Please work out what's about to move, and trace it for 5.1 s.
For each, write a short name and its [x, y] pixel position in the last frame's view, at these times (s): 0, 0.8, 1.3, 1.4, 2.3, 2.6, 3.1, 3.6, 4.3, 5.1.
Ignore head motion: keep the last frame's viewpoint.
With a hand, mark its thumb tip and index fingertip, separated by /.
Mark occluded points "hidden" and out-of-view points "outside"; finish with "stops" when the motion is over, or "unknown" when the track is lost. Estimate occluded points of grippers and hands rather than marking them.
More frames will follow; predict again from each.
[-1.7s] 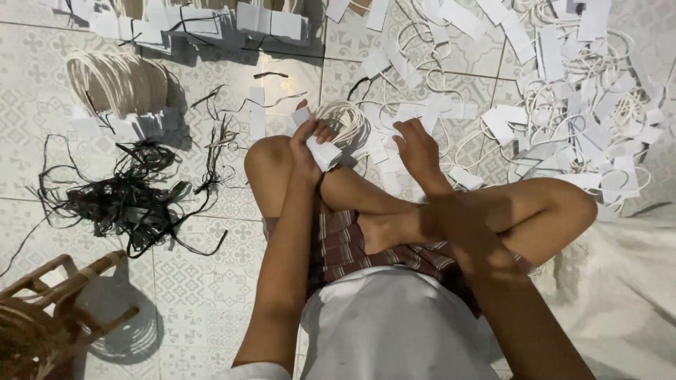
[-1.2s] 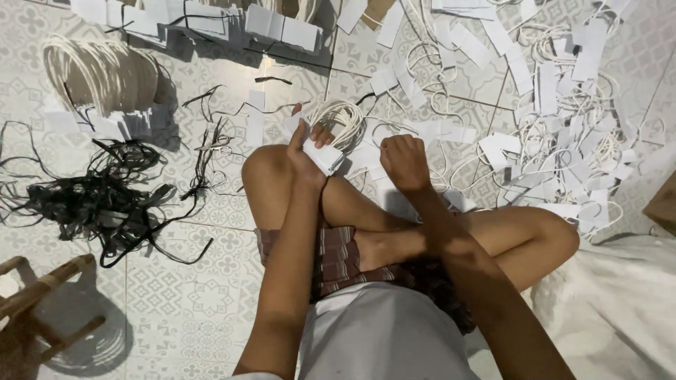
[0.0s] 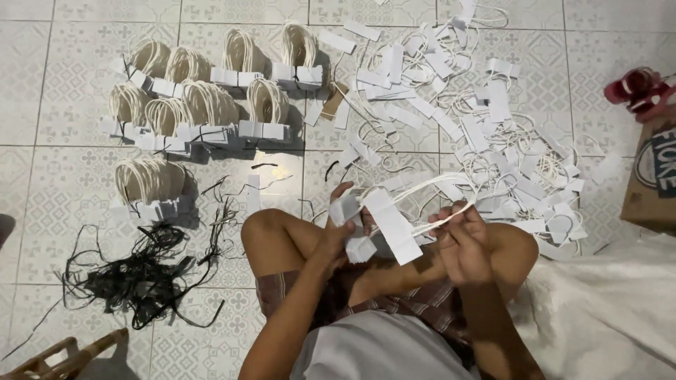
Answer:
stack of white paper bag handles: [357, 222] [381, 230] [379, 255] [378, 253] [393, 267] [394, 258] [386, 257] [382, 257] [335, 210] [340, 218]
white cord handle with paper tab: [407, 216] [387, 239] hidden hidden hidden hidden hidden hidden hidden hidden
left hand: [352, 222]/[349, 183] [360, 228]/[356, 185] [372, 243]/[369, 215] [383, 253]/[369, 212] [408, 256]/[394, 219] [413, 257]/[390, 211] [400, 257]/[385, 215] [394, 257]/[378, 210] [328, 195]/[320, 204] [332, 200]/[329, 209]
right hand: [453, 215]/[455, 214] [435, 243]/[469, 212] [376, 305]/[374, 283] [373, 304]/[373, 280] [372, 299]/[385, 250] [376, 316]/[399, 251] [370, 295]/[382, 238] [381, 294]/[377, 240] [407, 212]/[408, 200] [411, 219]/[411, 218]

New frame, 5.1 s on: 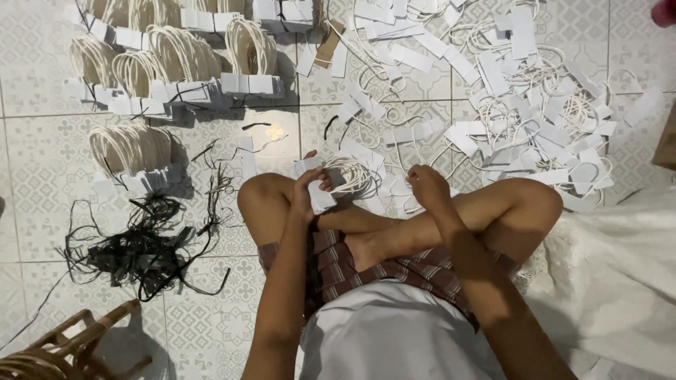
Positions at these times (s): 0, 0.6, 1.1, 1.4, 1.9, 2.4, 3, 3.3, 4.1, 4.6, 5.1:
stack of white paper bag handles: [330, 183] [348, 193] [355, 198] [364, 207] [374, 217] [373, 221] [289, 178] [291, 184] [299, 176] [347, 182] [346, 177]
white cord handle with paper tab: [401, 187] [353, 192] hidden hidden hidden hidden hidden hidden hidden hidden hidden
white cord handle with paper tab: hidden hidden hidden hidden hidden hidden hidden hidden [394, 171] [366, 170] hidden
left hand: [319, 164]/[317, 173] [328, 164]/[337, 149] [352, 194]/[346, 150] [379, 214]/[363, 154] [392, 232]/[373, 156] [392, 240]/[379, 160] [267, 163]/[268, 178] [268, 170]/[269, 188] [276, 161]/[279, 177] [324, 171]/[328, 163] [327, 167]/[324, 141]
right hand: [409, 178]/[409, 177] [410, 200]/[402, 205] [402, 206]/[396, 196] [374, 264]/[387, 195] [366, 269]/[376, 208] [368, 261]/[369, 207] [386, 183]/[384, 166] [357, 195]/[348, 188] [404, 164]/[399, 151] [383, 172]/[383, 166] [376, 195]/[434, 145]

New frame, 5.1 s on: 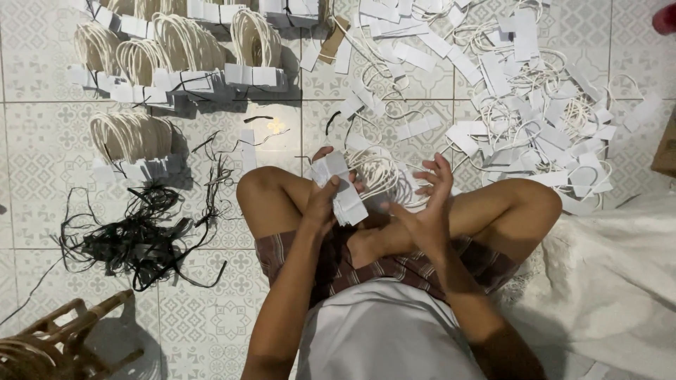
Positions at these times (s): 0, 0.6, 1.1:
stack of white paper bag handles: [352, 185] [363, 211] [334, 183]
left hand: [334, 174]/[331, 148] [371, 215]/[364, 167] [324, 167]/[317, 178]
right hand: [381, 203]/[441, 156] [358, 248]/[352, 186] [416, 171]/[413, 157]

